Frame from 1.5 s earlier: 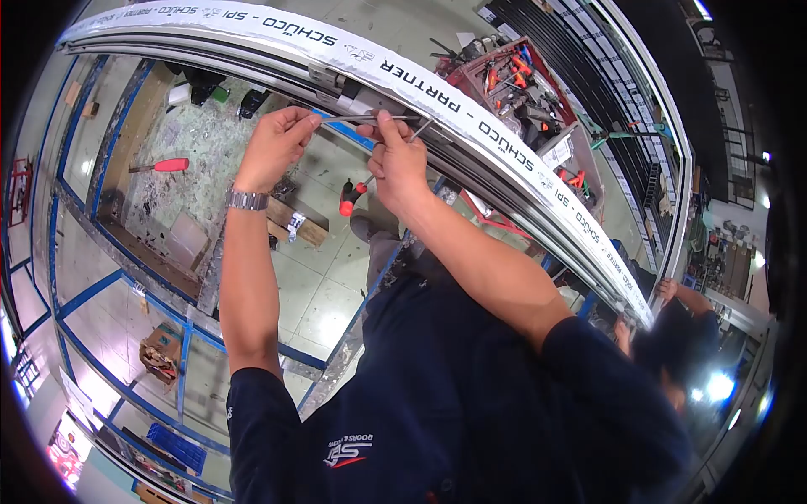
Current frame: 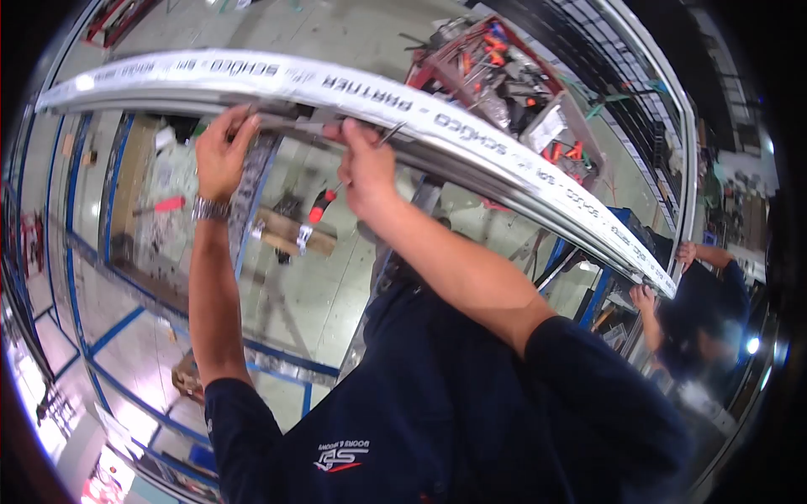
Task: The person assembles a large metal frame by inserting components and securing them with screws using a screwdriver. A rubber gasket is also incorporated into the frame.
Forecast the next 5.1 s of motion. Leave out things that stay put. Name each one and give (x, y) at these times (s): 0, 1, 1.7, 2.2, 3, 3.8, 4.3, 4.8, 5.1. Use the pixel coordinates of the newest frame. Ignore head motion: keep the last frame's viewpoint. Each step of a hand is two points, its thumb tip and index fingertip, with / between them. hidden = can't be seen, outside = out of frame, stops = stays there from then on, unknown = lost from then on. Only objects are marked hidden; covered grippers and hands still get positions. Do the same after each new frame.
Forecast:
thin silver metal rod: (300, 126) (554, 285) (636, 294) (640, 284) (639, 283) (640, 282) (641, 307) (657, 303) (657, 303)
screwdriver with red and black handle: (328, 198) (544, 321) (619, 308) (626, 303) (629, 302) (625, 301) (631, 321) (643, 314) (644, 312)
left hand: (252, 120)/(250, 110) (537, 298)/(531, 293) (637, 298)/(634, 296) (641, 294)/(643, 288) (636, 283)/(631, 282) (637, 287)/(634, 283) (639, 307)/(635, 306) (658, 304)/(655, 305) (658, 306)/(654, 305)
right hand: (350, 122)/(342, 131) (578, 280)/(564, 275) (643, 288)/(637, 285) (646, 282)/(640, 279) (647, 283)/(644, 280) (646, 280)/(642, 278) (648, 308)/(645, 303) (662, 301)/(658, 295) (662, 300)/(658, 296)

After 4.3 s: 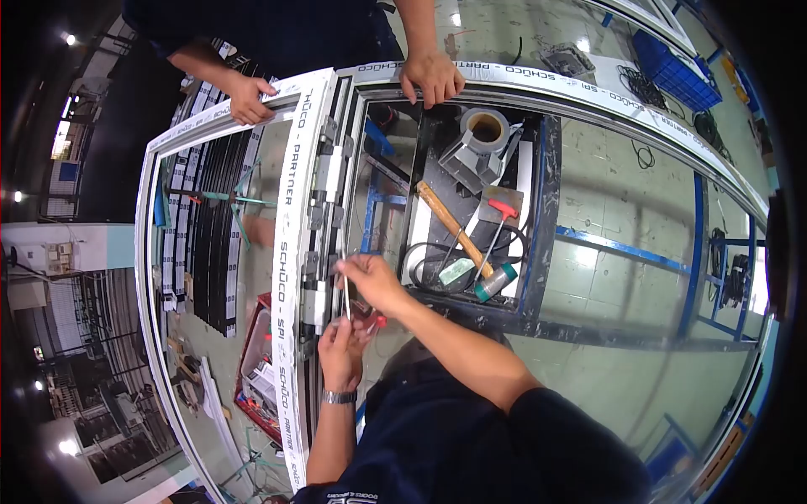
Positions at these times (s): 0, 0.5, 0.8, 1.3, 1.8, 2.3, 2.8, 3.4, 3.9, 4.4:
thin silver metal rod: (345, 290) (330, 202) (329, 200) (322, 195) (319, 195) (322, 197) (323, 201) (324, 204) hidden hidden
screwdriver with red and black handle: (376, 315) (367, 226) (364, 224) (359, 220) (354, 217) (358, 213) hidden hidden hidden (597, 450)
left hand: (343, 320)/(349, 319) (324, 224)/(332, 225) (326, 222)/(332, 226) (325, 221)/(318, 222) (331, 222)/(329, 225) (316, 230)/(337, 234) (328, 228)/(329, 224) (321, 222)/(325, 224) unknown
right hand: (340, 264)/(337, 274) (324, 171)/(322, 187) (322, 173)/(321, 188) (320, 167)/(319, 188) (318, 166)/(315, 182) (318, 169)/(316, 183) (314, 183)/(318, 183) (318, 168)/(322, 182) unknown

